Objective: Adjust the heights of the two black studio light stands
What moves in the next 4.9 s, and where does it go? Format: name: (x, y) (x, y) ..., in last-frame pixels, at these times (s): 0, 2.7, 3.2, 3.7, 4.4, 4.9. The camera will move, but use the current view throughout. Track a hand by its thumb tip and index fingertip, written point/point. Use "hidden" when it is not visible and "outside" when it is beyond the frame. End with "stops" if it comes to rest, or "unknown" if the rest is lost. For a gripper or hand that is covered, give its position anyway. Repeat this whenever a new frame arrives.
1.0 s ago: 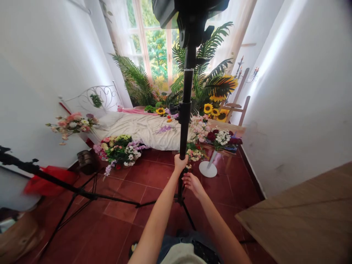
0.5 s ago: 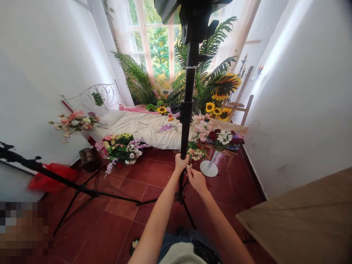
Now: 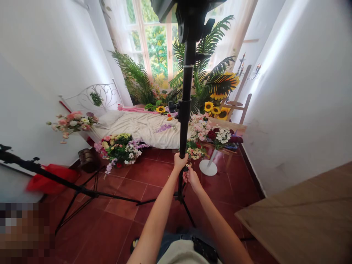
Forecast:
black light stand with dome reflector lamp: (35, 168) (35, 168) (40, 167) (43, 167) (36, 165) (46, 167)
left hand: (188, 155)/(185, 159) outside unknown
right hand: (188, 166)/(185, 174) (5, 177)/(7, 182) (3, 157)/(7, 166) (8, 162)/(12, 164) unknown

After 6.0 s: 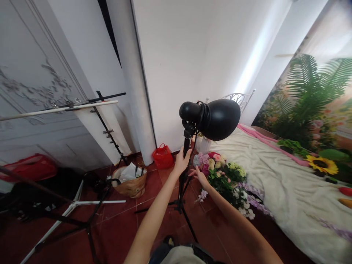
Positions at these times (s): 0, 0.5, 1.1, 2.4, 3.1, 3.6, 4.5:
black light stand with dome reflector lamp: (184, 164) (183, 164) (188, 129) stops
left hand: (190, 151)/(190, 151) (179, 179)/(179, 173) (189, 164)/(187, 168) (189, 167)/(187, 170) stops
right hand: (197, 167)/(190, 175) (179, 171)/(181, 172) (176, 133)/(181, 139) (190, 170)/(191, 169) (192, 174)/(190, 169) unknown

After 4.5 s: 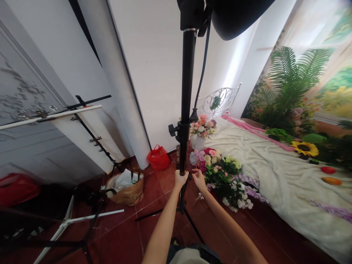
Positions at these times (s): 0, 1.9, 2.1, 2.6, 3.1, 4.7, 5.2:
black light stand with dome reflector lamp: (184, 133) (184, 134) (184, 133) (184, 134) (184, 135) outside outside

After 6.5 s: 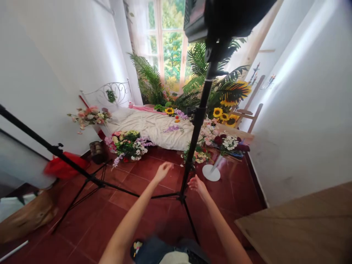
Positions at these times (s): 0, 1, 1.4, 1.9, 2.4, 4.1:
black light stand with LED studio light: (199, 120) (198, 117) (196, 136) (194, 148) (195, 152) (196, 152)
left hand: (172, 166)/(172, 167) (213, 126)/(211, 129) (206, 141)/(205, 144) (203, 153)/(200, 156) (202, 154)/(199, 157) (203, 156)/(199, 159)
right hand: (194, 175)/(190, 182) (199, 169)/(202, 176) (203, 177)/(207, 180) (204, 179)/(209, 185) (199, 173)/(203, 179) (199, 165)/(198, 176)

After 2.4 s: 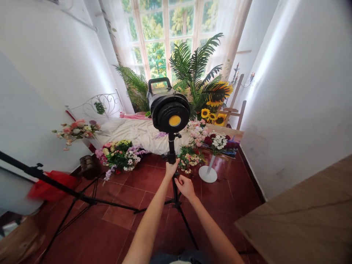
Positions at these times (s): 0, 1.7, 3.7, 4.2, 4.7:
black light stand with LED studio light: (172, 157) (172, 158) (159, 148) (159, 148) hidden
right hand: (177, 179)/(181, 185) (177, 171)/(177, 182) unknown

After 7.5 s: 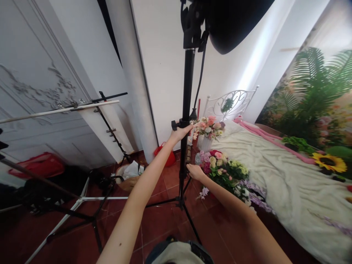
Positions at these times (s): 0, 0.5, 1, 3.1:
black light stand with dome reflector lamp: (185, 126) (184, 151) (183, 162) (184, 163)
left hand: (194, 125)/(191, 132) (190, 150)/(188, 155) (187, 160)/(186, 162) (188, 161)/(188, 164)

